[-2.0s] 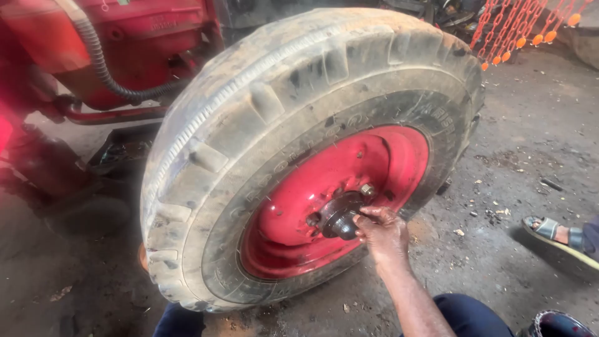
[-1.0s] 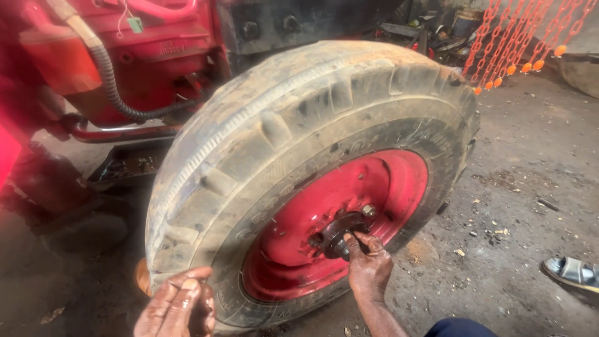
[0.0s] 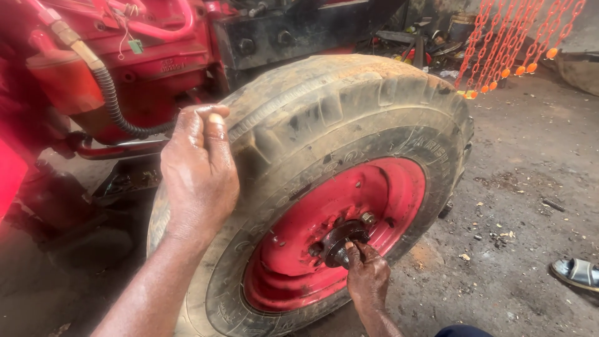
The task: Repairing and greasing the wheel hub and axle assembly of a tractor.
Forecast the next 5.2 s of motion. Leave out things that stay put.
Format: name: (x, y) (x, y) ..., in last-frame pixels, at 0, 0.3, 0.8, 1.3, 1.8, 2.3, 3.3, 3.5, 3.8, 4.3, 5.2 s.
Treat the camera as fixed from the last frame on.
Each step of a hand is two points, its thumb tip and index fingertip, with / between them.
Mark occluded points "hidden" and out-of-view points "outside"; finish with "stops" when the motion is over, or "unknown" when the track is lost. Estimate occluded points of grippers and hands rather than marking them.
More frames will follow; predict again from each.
left hand: (214, 118)/(222, 114) (216, 122)/(222, 119) (216, 125)/(224, 119) (217, 126)/(224, 120) (216, 124)/(223, 119) (215, 124)/(223, 119) (213, 125)/(220, 121) (213, 125)/(221, 122) (214, 126)/(218, 120) stops

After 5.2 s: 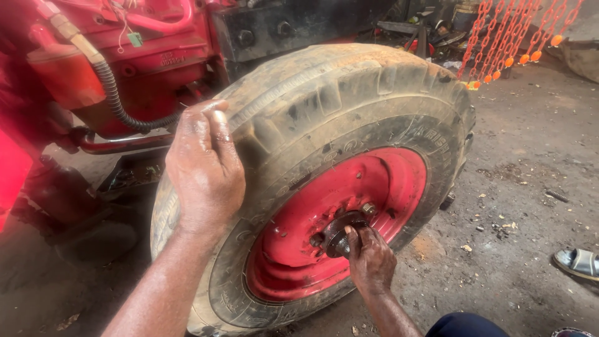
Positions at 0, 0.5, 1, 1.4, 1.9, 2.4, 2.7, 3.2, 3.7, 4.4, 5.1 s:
small hub cap bolt: hidden hidden hidden hidden (342, 257) (326, 288) (315, 309) (342, 273) (369, 237) (367, 236) (364, 232)
right hand: (349, 229)/(357, 237) (350, 246)/(359, 241) outside (331, 294)/(330, 288) (350, 264)/(350, 257) (344, 291)/(340, 288) (319, 309)/(319, 305) (356, 261)/(355, 255) (372, 245)/(375, 237) (368, 242)/(372, 235) (367, 236)/(369, 233)

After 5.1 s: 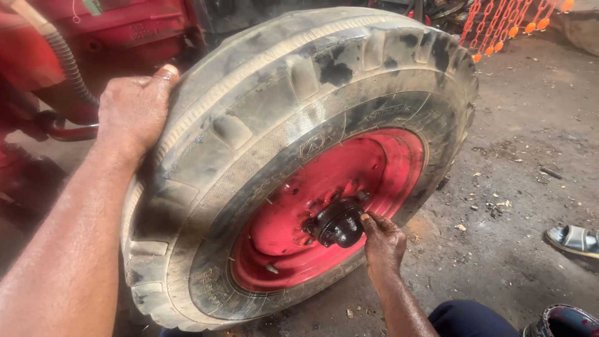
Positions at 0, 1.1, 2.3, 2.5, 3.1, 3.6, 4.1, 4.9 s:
left hand: (175, 70)/(170, 87) (175, 68)/(169, 84) (172, 70)/(171, 90) (172, 71)/(170, 87) (172, 72)/(170, 89) (173, 72)/(164, 84) (165, 72)/(160, 85) (275, 293)/(278, 264)
right hand: (365, 217)/(367, 214) (370, 212)/(366, 220) (368, 211)/(369, 219) (370, 214)/(374, 218) (369, 213)/(369, 218) (365, 212)/(369, 216) (367, 211)/(366, 215) (292, 313)/(281, 310)

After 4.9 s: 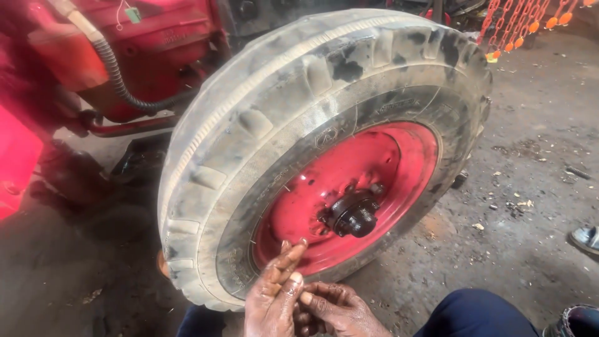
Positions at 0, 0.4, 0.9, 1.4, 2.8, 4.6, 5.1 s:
left hand: (293, 278)/(296, 251) (306, 286)/(312, 262) (216, 225)/(237, 198) (215, 45)/(210, 51) (228, 59)/(220, 77) unknown
right hand: (308, 298)/(298, 294) (324, 282)/(316, 282) (379, 221)/(379, 213) (366, 220)/(367, 213) (365, 219)/(371, 210) (347, 208)/(358, 207) unknown

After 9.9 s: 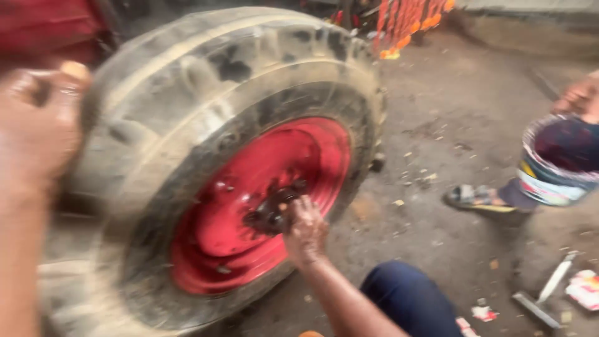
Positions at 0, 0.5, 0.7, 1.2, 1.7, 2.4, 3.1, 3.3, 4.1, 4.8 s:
left hand: (77, 70)/(69, 83) (89, 65)/(84, 84) (91, 65)/(87, 80) (88, 64)/(84, 79) (84, 61)/(82, 78) (82, 62)/(79, 77) (84, 64)/(80, 77) (85, 67)/(83, 79) (83, 61)/(80, 73) (85, 64)/(82, 74)
right hand: (281, 210)/(289, 206) (278, 212)/(287, 208) (279, 213)/(287, 211) (279, 211)/(288, 209) (264, 229)/(258, 236) (267, 227)/(257, 233) (269, 227)/(260, 236) (268, 225)/(254, 236) stops

